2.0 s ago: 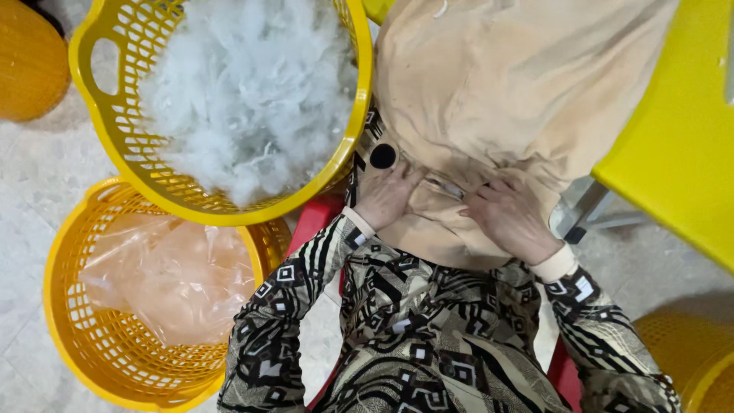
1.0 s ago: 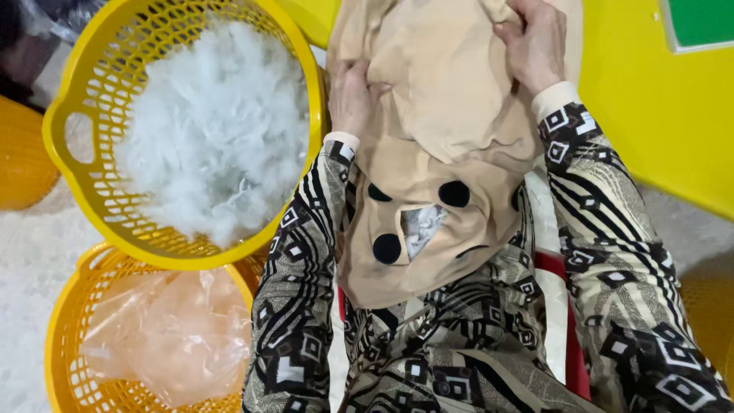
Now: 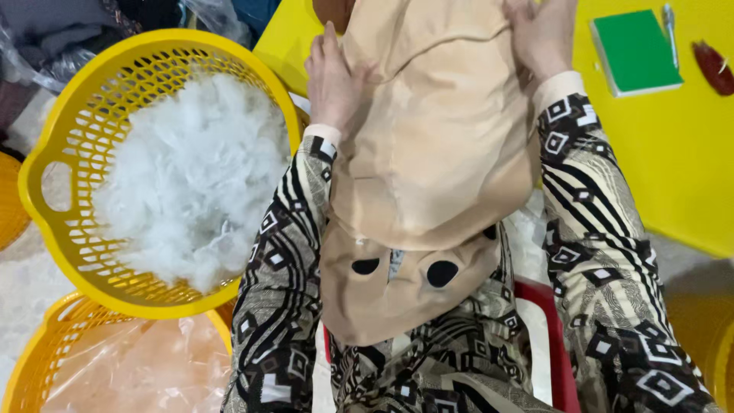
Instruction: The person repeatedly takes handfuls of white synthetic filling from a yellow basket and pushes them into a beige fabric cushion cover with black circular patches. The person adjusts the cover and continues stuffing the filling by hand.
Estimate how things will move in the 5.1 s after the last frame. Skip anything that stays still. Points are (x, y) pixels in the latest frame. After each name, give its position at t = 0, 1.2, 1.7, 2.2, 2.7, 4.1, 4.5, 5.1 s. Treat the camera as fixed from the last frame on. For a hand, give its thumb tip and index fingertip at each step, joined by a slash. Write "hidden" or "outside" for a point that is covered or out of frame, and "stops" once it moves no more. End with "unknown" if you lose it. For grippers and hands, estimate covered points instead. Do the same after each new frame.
beige cushion cover with black patches: (430, 161) (418, 175) (428, 184) (494, 162) (443, 173) (436, 140) stops
left hand: (368, 61)/(342, 40) (340, 144)/(350, 127) (321, 104)/(329, 130) outside (427, 38)/outside (382, 33)/(374, 19) outside unknown
right hand: (512, 11)/(528, 10) (540, 25)/(530, 31) (543, 80)/(545, 80) outside (535, 8)/outside unknown

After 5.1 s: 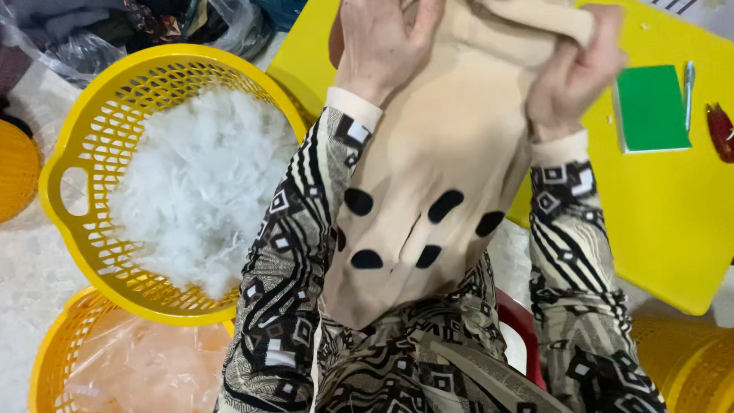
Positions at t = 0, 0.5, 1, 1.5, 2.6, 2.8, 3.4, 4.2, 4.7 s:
beige cushion cover with black patches: (442, 149) (445, 136) (466, 140) (450, 160) (451, 170) (450, 169) (445, 182) (435, 175) (438, 174)
right hand: (572, 27)/(568, 13) (510, 48)/(536, 20) (426, 225)/(446, 202) (442, 229)/(449, 218) (449, 227)/(452, 204) (449, 234)/(443, 206) (437, 257)/(426, 221) (391, 280)/(407, 224) (413, 249)/(405, 237)

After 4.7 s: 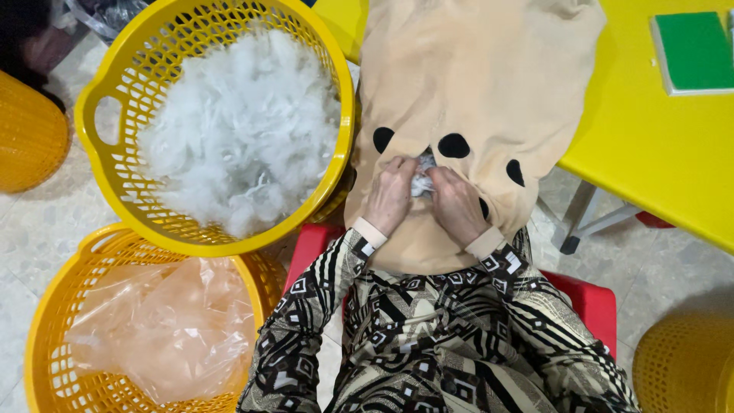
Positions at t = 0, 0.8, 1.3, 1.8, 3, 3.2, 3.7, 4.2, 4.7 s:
beige cushion cover with black patches: (464, 109) (471, 109) (472, 77) (471, 82) (474, 105) (473, 103) (479, 105) (487, 107) (490, 104)
clump of white filling: (421, 178) (444, 174) (439, 142) hidden hidden hidden hidden hidden hidden
left hand: (409, 176)/(416, 162) (330, 153)/(296, 116) (440, 207)/(418, 149) (426, 208)/(421, 187) (424, 174)/(438, 156) (424, 164)/(431, 148) (308, 165)/(275, 120) (433, 236)/(400, 173) (431, 241)/(412, 180)
right hand: (436, 186)/(429, 174) (458, 169)/(456, 157) (443, 126)/(443, 115) (264, 153)/(227, 75) (434, 207)/(460, 144) (433, 205)/(459, 144) (437, 193)/(446, 156) (444, 190)/(445, 179) (446, 182)/(433, 167)

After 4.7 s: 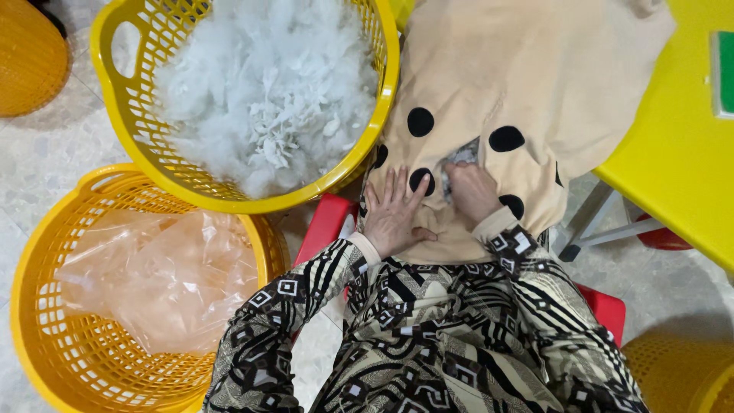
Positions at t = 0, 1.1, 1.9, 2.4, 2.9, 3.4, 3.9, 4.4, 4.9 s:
beige cushion cover with black patches: (516, 109) (512, 103) (513, 101) (507, 99) (518, 105) (518, 105) (499, 97) (509, 99) (511, 93)
clump of white filling: (456, 166) (273, 95) hidden hidden hidden hidden hidden hidden hidden
clump of white filling: hidden hidden (463, 166) (450, 169) (452, 156) (291, 84) hidden hidden hidden
left hand: (434, 241)/(423, 177) (436, 245)/(418, 179) (444, 175)/(453, 166) (442, 163)/(453, 153) (433, 146)/(451, 137) (297, 84)/(302, 61) (403, 182)/(394, 134) (431, 230)/(405, 163) (431, 230)/(406, 163)
right hand: (458, 183)/(446, 167) (341, 117)/(322, 59) (470, 195)/(494, 146) (483, 188)/(487, 151) (471, 192)/(469, 135) (425, 133)/(417, 134) (440, 195)/(442, 170) (470, 161)/(465, 150) (309, 92)/(298, 45)

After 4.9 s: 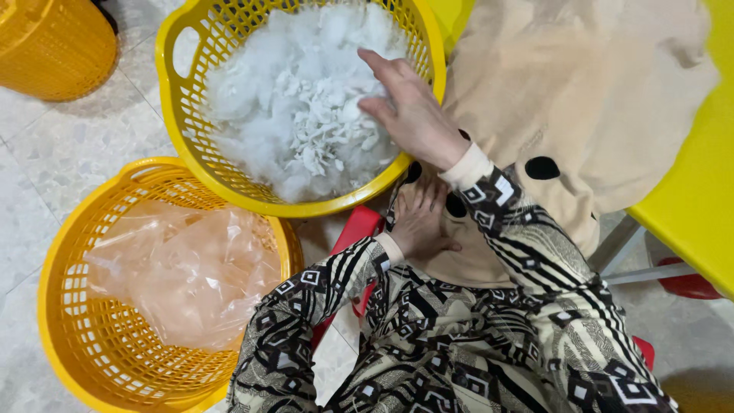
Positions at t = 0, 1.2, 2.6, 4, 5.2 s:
left hand: (460, 249)/(441, 181) (484, 204)/(495, 188) (374, 136)/(359, 87) (436, 182)/(437, 160) (472, 231)/(470, 165)
right hand: (375, 103)/(372, 59) (516, 212)/(534, 173) (498, 215)/(500, 202) (504, 198)/(498, 184) (513, 199)/(507, 185)

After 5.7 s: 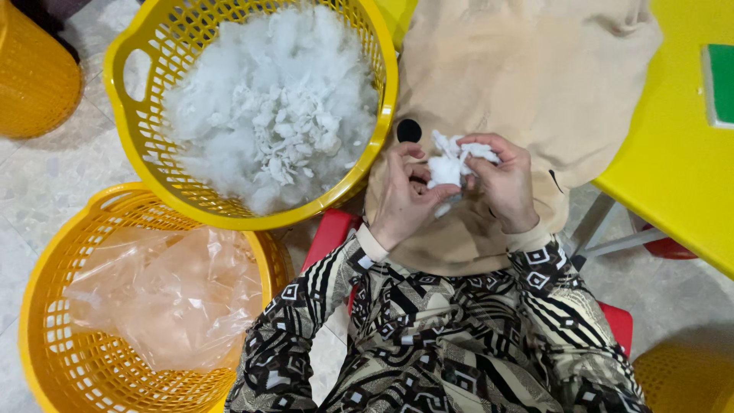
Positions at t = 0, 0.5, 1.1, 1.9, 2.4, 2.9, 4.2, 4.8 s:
beige cushion cover with black patches: (510, 109) (510, 109) (510, 109) (506, 127) (508, 122) (515, 119) (519, 118) (505, 122)
clump of white filling: (454, 163) (374, 117) hidden hidden hidden hidden hidden hidden
left hand: (452, 188)/(421, 148) (252, 130)/(219, 132) (272, 134)/(224, 91) (453, 191)/(459, 186) (435, 181)/(447, 175) (454, 187)/(461, 175) (471, 219)/(454, 162) (467, 219)/(446, 154)
right hand: (466, 158)/(460, 143) (373, 123)/(360, 109) (419, 152)/(415, 112) (477, 238)/(491, 193) (475, 231)/(488, 191) (468, 211)/(499, 160) (460, 195)/(454, 184) (466, 191)/(464, 177)

